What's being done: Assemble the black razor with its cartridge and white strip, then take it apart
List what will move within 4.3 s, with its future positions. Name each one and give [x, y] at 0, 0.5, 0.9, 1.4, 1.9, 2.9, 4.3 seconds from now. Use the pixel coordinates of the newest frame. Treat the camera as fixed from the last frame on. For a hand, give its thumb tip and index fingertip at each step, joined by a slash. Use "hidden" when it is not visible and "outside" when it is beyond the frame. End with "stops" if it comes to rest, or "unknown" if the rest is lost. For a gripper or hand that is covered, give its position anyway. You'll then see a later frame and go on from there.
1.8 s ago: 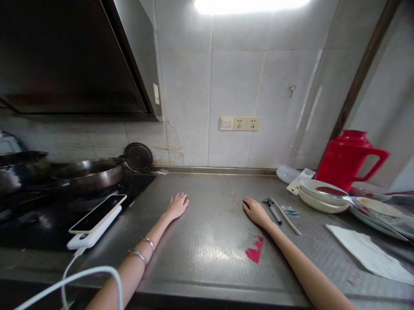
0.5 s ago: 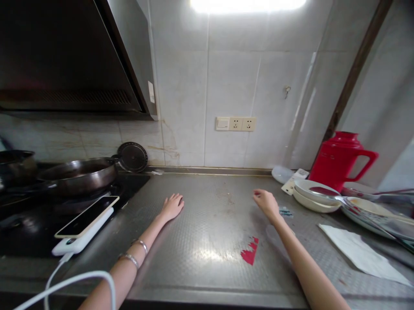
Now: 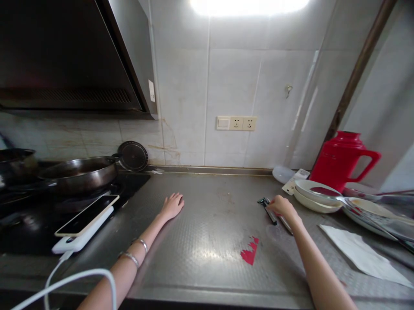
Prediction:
black and silver razor handle: [270, 215] [268, 213] [239, 199] [221, 205] [211, 209] [204, 205] [205, 204]
white toothbrush: [285, 223] [285, 223] [285, 223] [285, 223] [285, 223] [285, 223] [227, 203]
black razor cartridge head: [261, 201] [258, 199] [234, 184] [214, 192] [207, 192] [203, 193] [203, 194]
left hand: [183, 201]/[183, 197] [183, 201]/[183, 197] [195, 193]/[196, 196] [220, 197]/[216, 204] [211, 199]/[208, 206] [207, 200]/[201, 205] [205, 205]/[203, 209]
right hand: [270, 209]/[271, 211] [265, 209]/[266, 210] [239, 197]/[239, 196] [217, 202]/[219, 202] [216, 204]/[217, 203] [230, 199]/[229, 202] [228, 205]/[230, 211]

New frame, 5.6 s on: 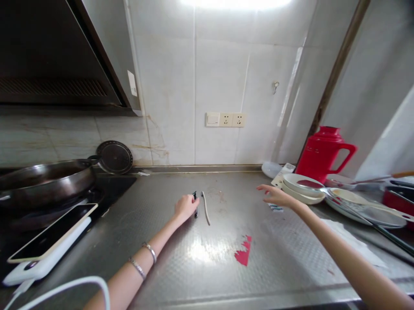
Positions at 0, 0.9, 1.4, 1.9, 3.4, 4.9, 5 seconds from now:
black and silver razor handle: [196, 207] [196, 207] [196, 207] [196, 207] [196, 207] [190, 197] [186, 197]
clear pack of razor cartridges: [276, 208] [274, 209] [272, 206] [226, 198] [212, 201] stops
black razor cartridge head: [195, 194] [194, 194] [194, 194] [194, 194] [194, 194] [190, 183] [189, 184]
left hand: [198, 199]/[194, 206] [194, 197]/[192, 205] [194, 198]/[191, 206] [192, 199]/[191, 206] [177, 197]/[174, 193] [191, 189]/[193, 192] [189, 188]/[190, 191]
right hand: [266, 200]/[256, 190] [274, 208]/[265, 196] [277, 210]/[267, 198] [232, 202]/[226, 189] [235, 197]/[233, 194] stops

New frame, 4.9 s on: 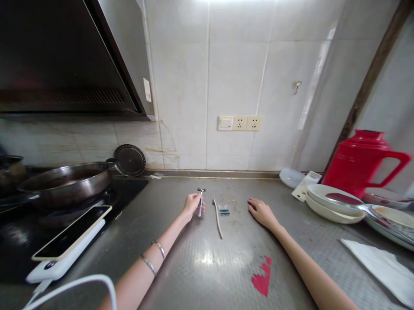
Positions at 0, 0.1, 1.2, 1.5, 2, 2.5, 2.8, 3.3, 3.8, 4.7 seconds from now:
black and silver razor handle: [201, 205] [197, 205] [197, 206] [198, 205] [198, 202] [199, 201] [203, 199] [206, 200] [208, 201] [210, 203]
white toothbrush: [217, 219] [217, 219] [217, 219] [217, 219] [217, 219] [218, 217] [225, 195] [224, 194] [228, 193] [228, 196]
black razor cartridge head: [201, 189] [200, 190] [202, 196] [206, 201] [206, 201] [206, 201] hidden hidden hidden hidden
left hand: [202, 195]/[204, 199] [200, 195]/[201, 198] [200, 195]/[200, 205] [201, 194]/[201, 205] [199, 193]/[204, 199] [200, 195]/[205, 198] [207, 195]/[207, 194] [210, 199]/[207, 199] [213, 202]/[209, 201] [215, 204]/[211, 203]
right hand: [250, 206]/[247, 202] [250, 206]/[247, 202] [250, 207]/[247, 202] [250, 207]/[247, 203] [236, 203]/[237, 207] [219, 219]/[221, 223] [231, 200]/[230, 206] [234, 198]/[230, 195] [237, 197]/[232, 194] [238, 200]/[233, 196]

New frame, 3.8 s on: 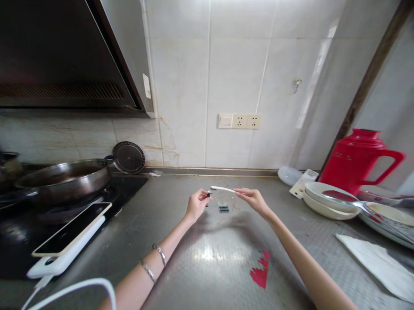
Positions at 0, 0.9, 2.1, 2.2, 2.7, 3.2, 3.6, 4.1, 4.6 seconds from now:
white toothbrush: [228, 190] [228, 193] [227, 193] [228, 191] [228, 194] [232, 192] [231, 195] [239, 180] [234, 188]
right hand: [236, 194]/[231, 191] [237, 197]/[233, 193] [237, 195]/[233, 192] [238, 195]/[233, 192] [238, 196]/[233, 193] [240, 196]/[235, 193] [240, 198]/[236, 194] [243, 188]/[238, 189] [235, 199]/[232, 196]

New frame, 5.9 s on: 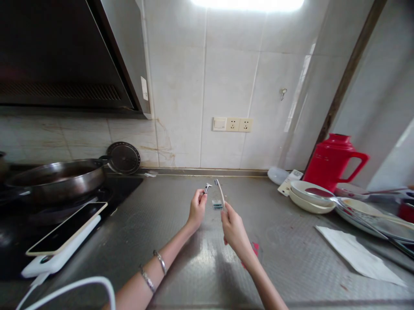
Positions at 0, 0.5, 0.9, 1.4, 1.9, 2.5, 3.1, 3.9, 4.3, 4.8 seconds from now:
black and silver razor handle: [204, 193] [206, 192] [206, 194] [206, 196] [205, 193] [205, 193] [206, 195] [211, 201] [209, 202] [207, 199]
white toothbrush: [223, 199] [223, 198] [218, 198] [217, 197] [209, 201] [230, 182] [224, 190] [224, 192] [223, 193] [229, 190]
left hand: [206, 195]/[207, 194] [207, 194]/[210, 194] [207, 191]/[211, 196] [207, 192]/[211, 195] [207, 191]/[210, 194] [208, 194]/[209, 196] [209, 194]/[210, 199] [212, 196]/[213, 202] [211, 197]/[213, 201] [214, 199]/[210, 207]
right hand: [221, 214]/[216, 209] [222, 211]/[220, 200] [221, 215]/[219, 201] [222, 219]/[218, 202] [219, 218]/[213, 204] [234, 182]/[235, 196] [231, 189]/[232, 204] [232, 190]/[233, 204] [231, 191]/[234, 204] [237, 188]/[242, 199]

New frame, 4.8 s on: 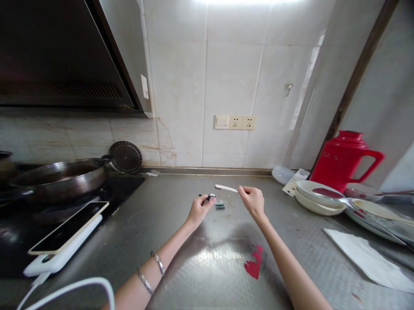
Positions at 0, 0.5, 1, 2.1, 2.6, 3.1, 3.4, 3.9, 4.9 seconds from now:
white toothbrush: [231, 189] [227, 194] [225, 196] [214, 210] [214, 201] [212, 204] [218, 201] [214, 211] [224, 192]
right hand: [240, 187]/[245, 200] [238, 188]/[244, 200] [237, 190]/[244, 201] [218, 220]/[216, 227] [216, 215]/[216, 224] [214, 215]/[213, 223] [219, 215]/[219, 223] [217, 221]/[213, 228] [231, 187]/[239, 201]

